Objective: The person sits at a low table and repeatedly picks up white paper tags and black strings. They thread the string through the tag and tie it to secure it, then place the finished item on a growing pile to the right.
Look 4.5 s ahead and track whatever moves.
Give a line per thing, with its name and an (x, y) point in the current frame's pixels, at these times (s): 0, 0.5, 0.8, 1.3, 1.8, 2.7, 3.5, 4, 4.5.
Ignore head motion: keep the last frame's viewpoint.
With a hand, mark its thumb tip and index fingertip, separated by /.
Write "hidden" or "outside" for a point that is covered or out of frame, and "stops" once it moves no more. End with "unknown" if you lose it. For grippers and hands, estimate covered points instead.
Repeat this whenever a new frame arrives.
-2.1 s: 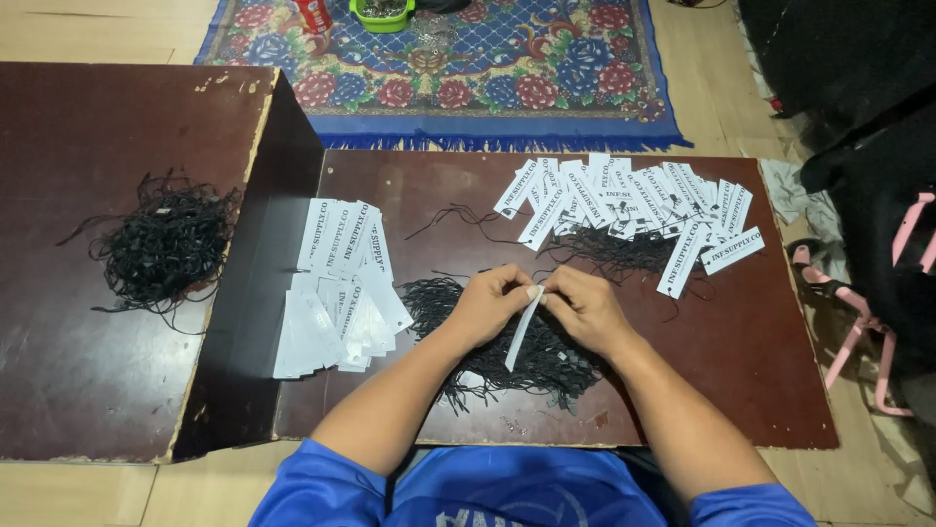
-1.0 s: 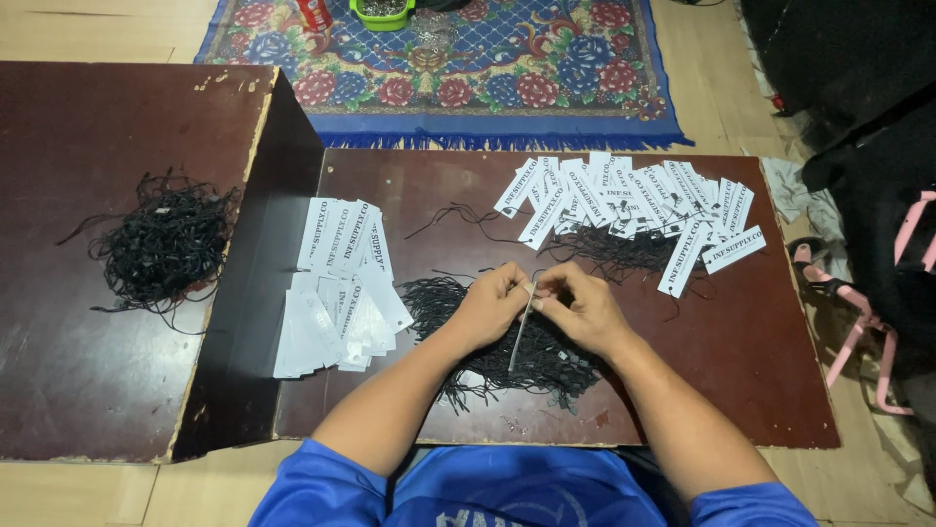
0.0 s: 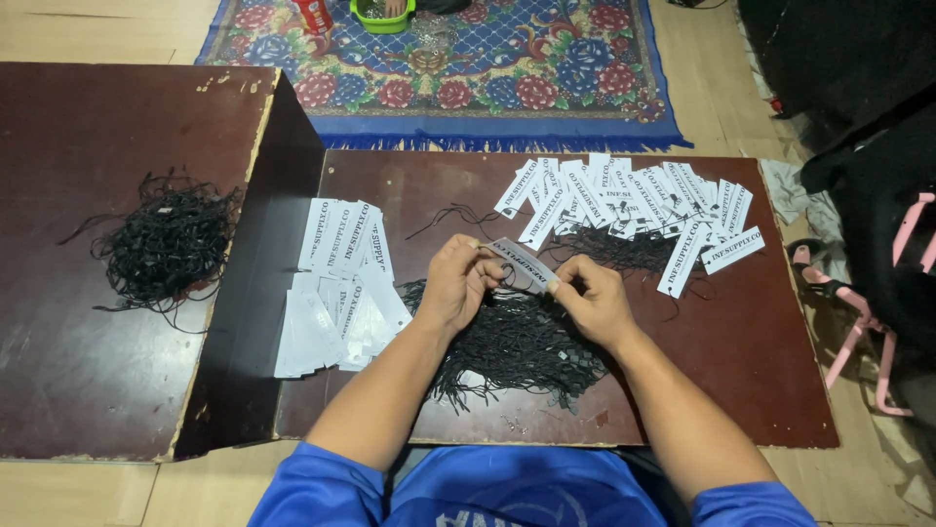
white printed paper tag: (525, 263) (522, 266) (537, 253) (544, 240) (552, 234) (698, 186) hidden hidden hidden
black string: (515, 288) (515, 289) (534, 292) (537, 291) (531, 286) (541, 277) (538, 273) (537, 275) (547, 275)
left hand: (479, 246)/(478, 250) (492, 249)/(489, 249) (523, 281)/(521, 267) (525, 282)/(521, 285) (508, 268)/(498, 276) (513, 267)/(515, 271) (507, 269)/(512, 263) (509, 273)/(513, 267) (532, 298)/(539, 275)
right hand: (552, 281)/(562, 288) (556, 278)/(549, 269) (560, 274)/(559, 265) (567, 267)/(569, 259) (572, 263)/(575, 255) (711, 229)/(718, 214) (563, 289)/(562, 287) (560, 293)/(565, 293) (566, 280)/(559, 273)

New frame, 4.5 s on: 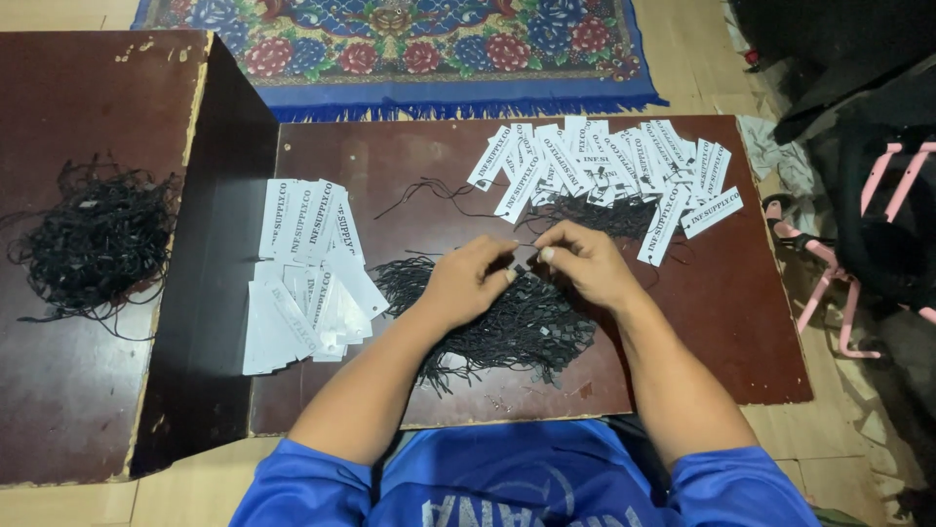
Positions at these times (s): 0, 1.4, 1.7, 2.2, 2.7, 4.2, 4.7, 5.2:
black string: (525, 249) (521, 248) (519, 262) (520, 247) (512, 263) stops
left hand: (511, 273)/(517, 250) (503, 268)/(496, 269) (496, 268)/(485, 270) (486, 242)/(481, 246) (509, 266)/(502, 265) (509, 270)/(508, 268) stops
right hand: (545, 253)/(537, 246) (554, 256)/(536, 248) (550, 266)/(544, 275) (556, 238)/(550, 223) (521, 268)/(515, 265) (530, 253)/(529, 262) (514, 271)/(511, 260) (514, 274)/(513, 274)

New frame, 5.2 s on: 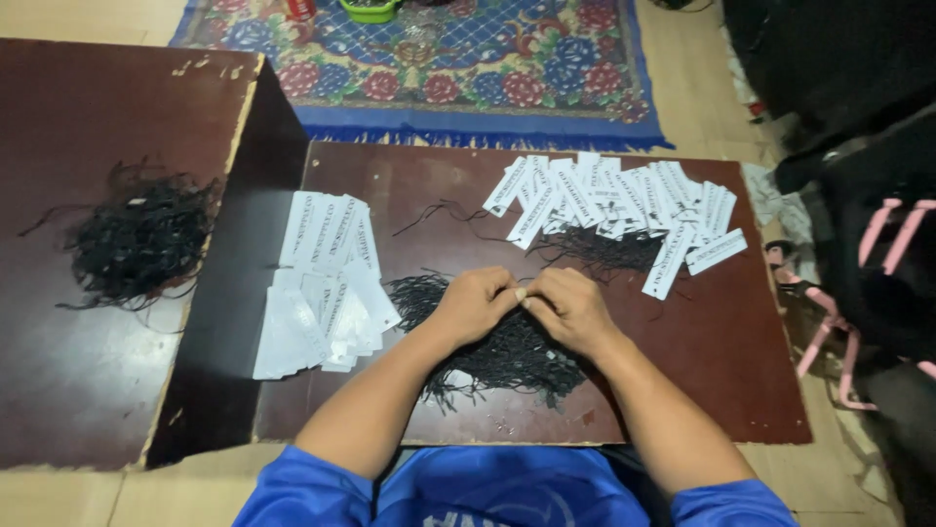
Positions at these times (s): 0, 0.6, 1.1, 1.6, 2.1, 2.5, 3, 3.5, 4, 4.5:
white printed paper tag: (339, 231) (339, 231) (339, 231) (339, 231) (339, 231) (339, 231) (343, 223) (335, 220) (332, 214) (334, 208)
left hand: (521, 292)/(515, 296) (520, 290)/(515, 299) (519, 292)/(507, 301) (519, 291)/(514, 294) (513, 288)/(510, 289) (453, 243)/(450, 237) (344, 236)/(322, 230) (331, 231)/(325, 230) (326, 225)/(321, 220) (329, 214)/(323, 215)

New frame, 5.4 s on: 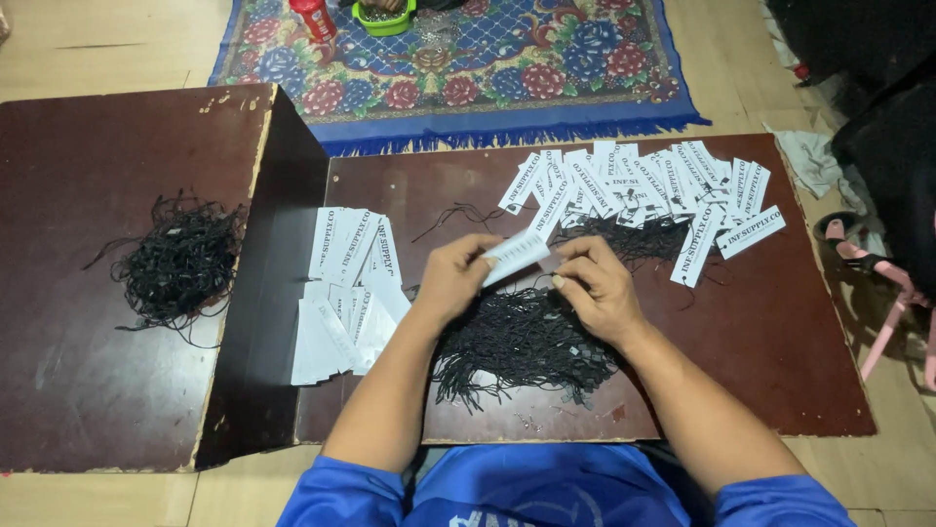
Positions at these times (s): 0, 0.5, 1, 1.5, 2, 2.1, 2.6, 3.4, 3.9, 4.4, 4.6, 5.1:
white printed paper tag: (513, 256) (534, 270) (518, 284) (531, 308) stops
left hand: (494, 264)/(503, 244) (521, 272)/(521, 241) (517, 258)/(525, 235) (539, 286)/(546, 267) (542, 285)/(548, 266) (541, 289)/(547, 268) (542, 286)/(547, 268) (542, 287)/(545, 267) (550, 295)/(552, 276) (545, 289)/(550, 267) stops
right hand: (556, 274)/(559, 278) (559, 276)/(557, 278) (543, 285)/(545, 294) (548, 282)/(552, 292) (544, 287)/(547, 296) (545, 286)/(546, 296) (552, 282)/(551, 290) (548, 287)/(548, 292) (555, 278)/(555, 284) stops

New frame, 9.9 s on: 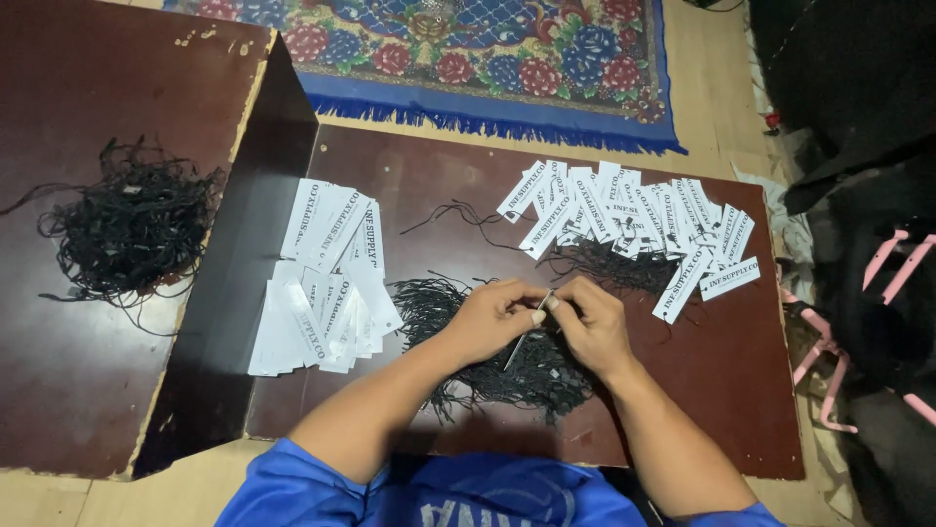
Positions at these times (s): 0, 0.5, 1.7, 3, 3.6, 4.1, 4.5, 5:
white printed paper tag: (526, 331) (527, 328) (525, 328) (524, 331) (522, 334) (513, 337) (514, 344) (515, 348)
left hand: (538, 316)/(548, 295) (538, 310)/(547, 290) (540, 310)/(547, 294) (536, 309)/(547, 294) (541, 314)/(548, 299) (532, 305)/(541, 304) (532, 310)/(533, 309) (528, 306)/(527, 307)
right hand: (552, 298)/(554, 305) (544, 307)/(545, 314) (546, 299)/(550, 310) (550, 298)/(552, 307) (546, 308)/(548, 316) (540, 309)/(545, 318) stops

